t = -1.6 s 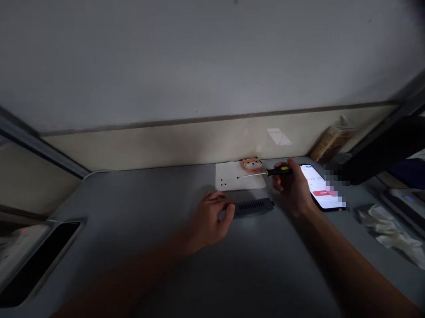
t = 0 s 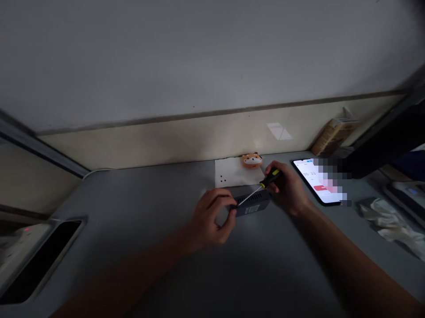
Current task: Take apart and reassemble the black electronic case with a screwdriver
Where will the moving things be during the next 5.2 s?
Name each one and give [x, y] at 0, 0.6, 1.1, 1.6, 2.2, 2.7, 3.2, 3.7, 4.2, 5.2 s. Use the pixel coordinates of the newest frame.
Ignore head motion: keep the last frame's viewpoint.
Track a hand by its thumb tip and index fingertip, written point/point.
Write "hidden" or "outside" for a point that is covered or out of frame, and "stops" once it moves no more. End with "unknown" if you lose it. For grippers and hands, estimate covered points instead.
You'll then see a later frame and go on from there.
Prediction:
black electronic case: [249, 205] [249, 204] [250, 204] [249, 204] [237, 200] [239, 199] [240, 199] [239, 200] [240, 199] [252, 204]
black and yellow screwdriver: [263, 184] [262, 184] [263, 184] [258, 173] [259, 170] [277, 177] [274, 180] [275, 181] [254, 175] [269, 170]
small black screw: [225, 180] [225, 180] [225, 180] [225, 180] [229, 174] [251, 191] [249, 198] hidden hidden hidden
small black screw: [221, 181] [221, 181] [221, 181] [221, 181] [221, 181] [221, 181] [221, 181] [221, 181] [221, 181] [237, 176]
left hand: [231, 209]/[236, 207] [231, 212]/[237, 206] [231, 212]/[237, 209] [231, 210]/[239, 211] [216, 199]/[222, 199] [231, 211]/[246, 205] [231, 211]/[249, 203] [233, 212]/[253, 198] [234, 215]/[253, 201] [237, 200]/[236, 193]
right hand: [269, 161]/[268, 174] [267, 162]/[266, 176] [268, 161]/[267, 175] [267, 156]/[261, 169] [271, 155]/[261, 167] [287, 160]/[286, 166] [284, 163]/[284, 169] [284, 164]/[285, 169] [261, 162]/[256, 172] [287, 152]/[275, 166]

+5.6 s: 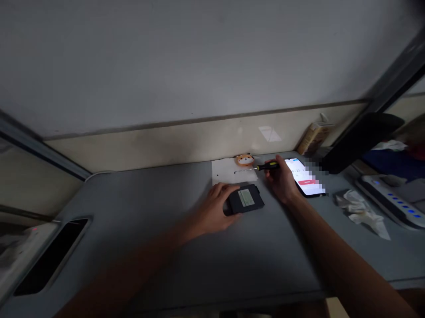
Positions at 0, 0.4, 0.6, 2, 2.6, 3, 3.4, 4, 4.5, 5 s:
black electronic case: [244, 199] [245, 196] [240, 194] [240, 195] [238, 199] [240, 193] [253, 188] [246, 191] [241, 195] [241, 195]
black and yellow screwdriver: [261, 167] [265, 168] [263, 170] [256, 172] [254, 175] [245, 178] [257, 172] [250, 177] [261, 186] [255, 187]
small black screw: [234, 172] [240, 177] [239, 181] hidden hidden hidden hidden hidden hidden hidden
left hand: [239, 214]/[239, 188] [234, 198]/[234, 198] [225, 188]/[227, 198] [224, 186]/[224, 196] [222, 185]/[226, 196] [220, 183]/[229, 193] [226, 195]/[232, 190] [223, 185]/[226, 190] [216, 180]/[218, 192] [217, 183]/[220, 193]
right hand: [274, 150]/[269, 163] [277, 146]/[270, 163] [274, 147]/[267, 164] [267, 152]/[262, 166] [258, 187]/[253, 179] [239, 193]/[244, 185] [252, 180]/[258, 173] [244, 191]/[250, 182] [279, 175]/[265, 181] [271, 174]/[262, 185]

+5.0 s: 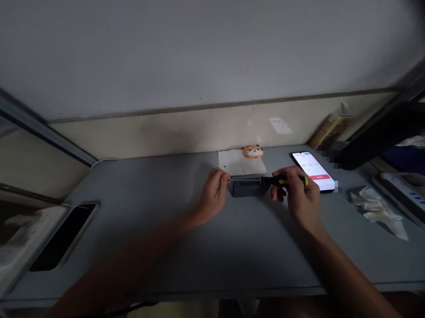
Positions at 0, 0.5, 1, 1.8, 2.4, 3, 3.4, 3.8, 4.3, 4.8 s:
black and yellow screwdriver: [269, 180] [283, 180] [319, 176] [288, 153] [266, 166] [249, 157] [254, 155] [265, 153] [267, 153] [271, 152]
small black screw: [224, 166] [224, 166] [224, 166] [224, 166] [224, 166] [224, 166] [227, 161] [236, 160] [238, 160] [242, 158]
left hand: [226, 174]/[228, 184] [226, 177]/[234, 175] [243, 189]/[244, 181] [243, 190]/[246, 184] [244, 191]/[247, 183] [237, 193]/[240, 183] [238, 192]/[241, 183] [237, 184]/[238, 179] [248, 207]/[247, 176] [247, 194]/[244, 185]
right hand: [288, 167]/[275, 179] [305, 164]/[290, 177] [348, 159]/[326, 172] [282, 130]/[286, 148] [270, 133]/[265, 155] [259, 142]/[253, 154] [265, 140]/[256, 153] [279, 135]/[268, 150] [281, 134]/[271, 150] [284, 133]/[276, 148]

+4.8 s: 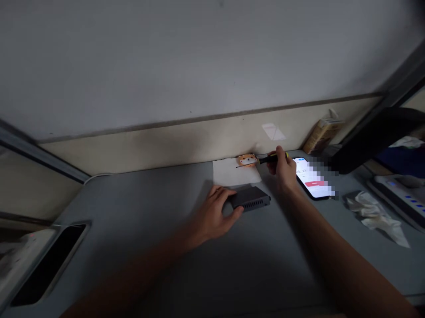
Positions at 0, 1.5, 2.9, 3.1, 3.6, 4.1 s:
black electronic case: [250, 199] [245, 201] [245, 208] stops
black and yellow screwdriver: [264, 160] [259, 169] [303, 206] [304, 206] [304, 205] [279, 210]
left hand: [241, 206]/[239, 196] [222, 203]/[229, 203] [231, 200]/[237, 194] [231, 200]/[238, 197] [231, 199]/[238, 197] [229, 201]/[237, 205]
right hand: [276, 141]/[270, 155] [265, 146]/[262, 161] [327, 186]/[309, 200] [329, 187]/[310, 200] [330, 189]/[310, 200] [295, 188]/[283, 203]

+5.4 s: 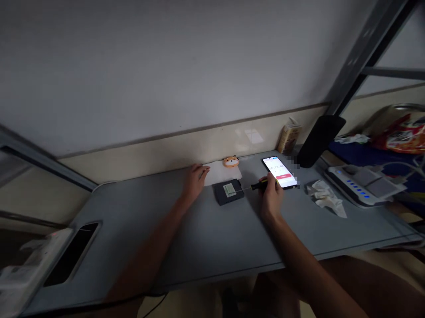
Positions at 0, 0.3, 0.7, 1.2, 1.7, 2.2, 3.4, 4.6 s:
black electronic case: [228, 192] [228, 192] [228, 192] [228, 192] [228, 192] [228, 192] [221, 199] [220, 200]
black and yellow screwdriver: [258, 186] [258, 186] [260, 185] [251, 197] [241, 203] [231, 209] [249, 173] [241, 183]
left hand: [209, 171]/[211, 172] [213, 173]/[213, 176] [204, 177]/[208, 176] [218, 177]/[222, 186] [219, 178]/[222, 184] [220, 178]/[224, 182] [222, 191]/[229, 190] [224, 188]/[230, 189]
right hand: [269, 169]/[261, 182] [269, 170]/[263, 181] [273, 170]/[264, 181] [255, 174]/[252, 189] unknown

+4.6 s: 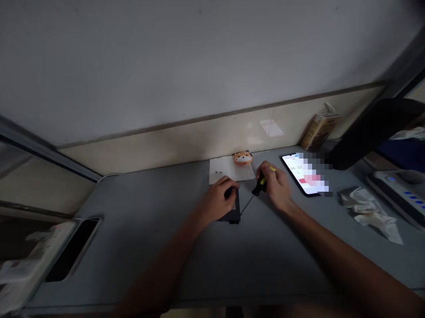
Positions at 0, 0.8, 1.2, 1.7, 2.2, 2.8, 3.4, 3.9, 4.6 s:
black and yellow screwdriver: [258, 188] [258, 189] [258, 188] [259, 188] [260, 188] [260, 188] [259, 189] [258, 189] [267, 180]
left hand: [234, 190]/[242, 192] [232, 189]/[240, 191] [232, 189]/[239, 191] [232, 189]/[239, 191] [232, 189]/[239, 191] [232, 189]/[239, 191] [232, 189]/[239, 191] [233, 189]/[240, 191] [221, 175]/[223, 179]
right hand: [259, 161]/[259, 180] [260, 162]/[259, 179] [260, 163]/[259, 180] [261, 162]/[260, 179] [262, 163]/[260, 180] [263, 160]/[261, 178] [261, 162]/[260, 180] [260, 163]/[260, 181] [271, 154]/[269, 172]

